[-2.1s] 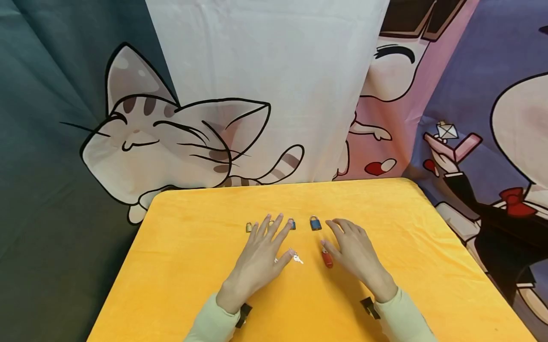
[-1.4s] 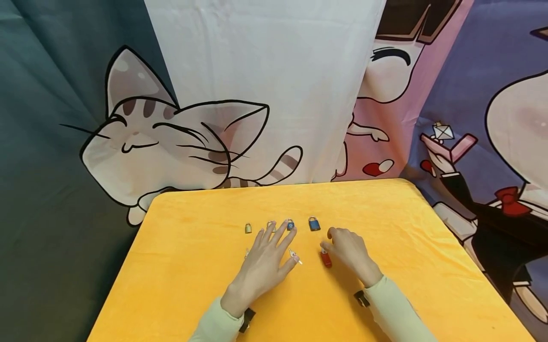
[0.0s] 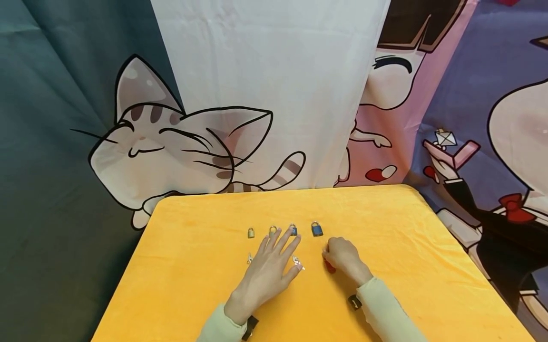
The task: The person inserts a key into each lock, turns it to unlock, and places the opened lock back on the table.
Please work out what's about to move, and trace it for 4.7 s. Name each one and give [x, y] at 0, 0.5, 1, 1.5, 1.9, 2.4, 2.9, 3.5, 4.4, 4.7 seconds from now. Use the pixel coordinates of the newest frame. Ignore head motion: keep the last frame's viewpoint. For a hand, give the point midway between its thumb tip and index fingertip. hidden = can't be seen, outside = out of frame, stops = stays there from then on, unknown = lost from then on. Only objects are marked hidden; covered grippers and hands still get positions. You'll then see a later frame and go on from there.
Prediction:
key with red tag: [329, 265] [330, 262] [326, 248] [326, 231] [316, 239] [306, 245] [298, 249] [298, 245] [303, 257] [303, 259]
right hand: [327, 260] [325, 248] [320, 232] [315, 229] [309, 234] [301, 239] [296, 244] [292, 247] [296, 248] [295, 251]

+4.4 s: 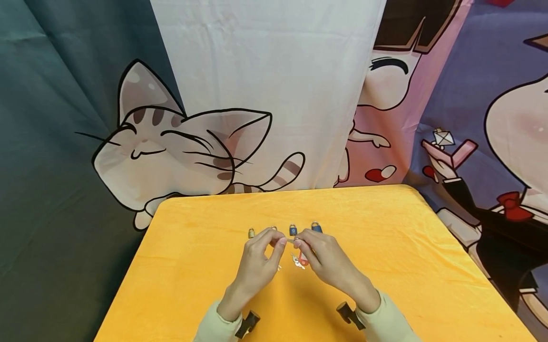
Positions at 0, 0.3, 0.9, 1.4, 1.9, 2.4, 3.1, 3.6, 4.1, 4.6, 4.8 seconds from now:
key with red tag: [301, 255] [301, 257] [310, 255] [328, 249] [336, 247] [338, 248] stops
larger blue padlock: [316, 227] [316, 227] [316, 227] [316, 227] [316, 227] [316, 227] hidden hidden hidden [324, 217] [324, 215]
left hand: [286, 243] [286, 243] [284, 236] [298, 223] [313, 221] [318, 223] [319, 231] [319, 232] [320, 231] [325, 225] [323, 221]
right hand: [294, 246] [294, 249] [302, 248] [322, 239] [330, 238] [332, 239] stops

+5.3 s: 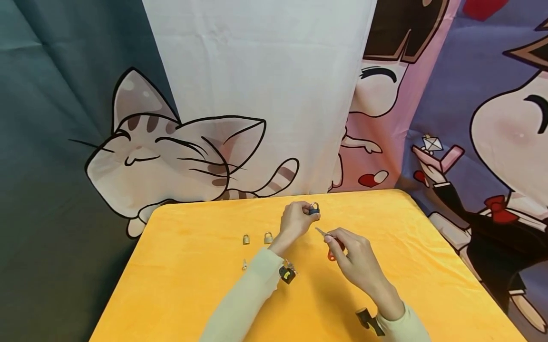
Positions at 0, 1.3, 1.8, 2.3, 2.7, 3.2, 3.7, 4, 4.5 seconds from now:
key with red tag: [332, 252] [321, 254] [315, 254] [306, 256] [303, 251] [301, 251] [301, 252] [298, 253] [296, 252]
larger blue padlock: [313, 210] [291, 214] [279, 220] [270, 226] [269, 229] [273, 232] [276, 234] stops
left hand: [317, 213] [295, 218] [281, 222] [271, 227] [269, 230] [273, 233] [276, 235] [277, 238] [281, 241]
right hand: [325, 242] [313, 244] [305, 244] [295, 249] [289, 250] stops

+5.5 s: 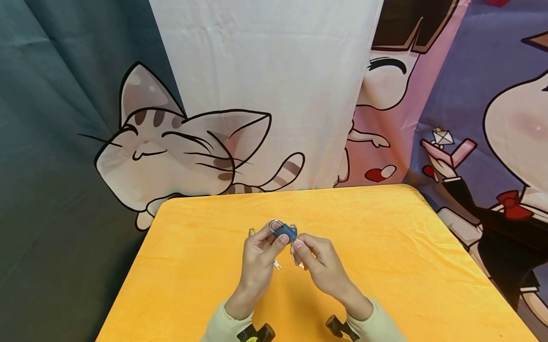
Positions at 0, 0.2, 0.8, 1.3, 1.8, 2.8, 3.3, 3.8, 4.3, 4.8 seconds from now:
larger blue padlock: [284, 232] [284, 232] [283, 232] [283, 232] [285, 234] [294, 238] [295, 242] [299, 243] [300, 243] [298, 232]
left hand: [287, 235] [287, 236] [287, 236] [288, 236] [290, 239] [296, 241] [298, 245] [302, 246] [301, 246] [300, 238]
right hand: [294, 252] [293, 252] [293, 253] [291, 247] [300, 243] [295, 240] [298, 241] [311, 242] [314, 242] [322, 241]

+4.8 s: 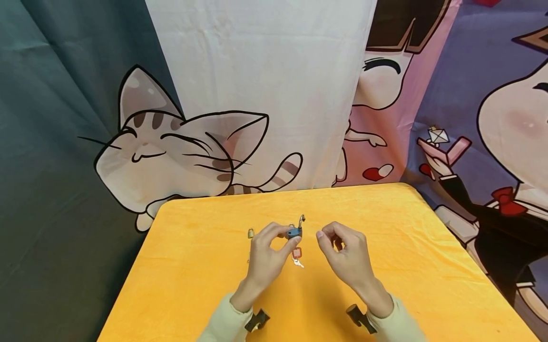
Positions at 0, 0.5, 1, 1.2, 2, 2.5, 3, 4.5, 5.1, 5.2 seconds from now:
key with red tag: [297, 252] [305, 249] [319, 243] [324, 243] [329, 240] [325, 240] [324, 242] [320, 241] stops
larger blue padlock: [295, 231] [304, 226] [318, 225] [322, 225] [328, 228] [323, 229] [320, 230] stops
left hand: [298, 236] [307, 230] [321, 228] [324, 227] [330, 232] [325, 232] [321, 234] [309, 215] [280, 216] [276, 219]
right hand: [319, 239] [328, 241] [328, 242] [329, 244] [331, 245] [331, 244] [331, 245] [326, 235] [319, 228] [316, 228]

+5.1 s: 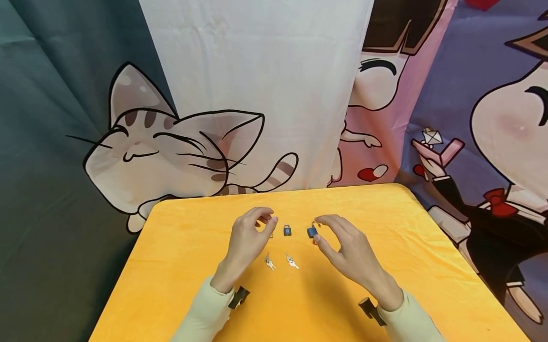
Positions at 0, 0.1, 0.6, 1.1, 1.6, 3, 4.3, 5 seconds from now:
small bunch of silver keys: [292, 262] [292, 262] [292, 262] [292, 262] [292, 262] [289, 257] [287, 256] [287, 247]
left hand: [275, 218] [272, 220] [266, 229] [264, 232] [266, 234] [266, 236] stops
right hand: [315, 230] [312, 230] [295, 231] [286, 244] [288, 254] [291, 263] [288, 261] [288, 252]

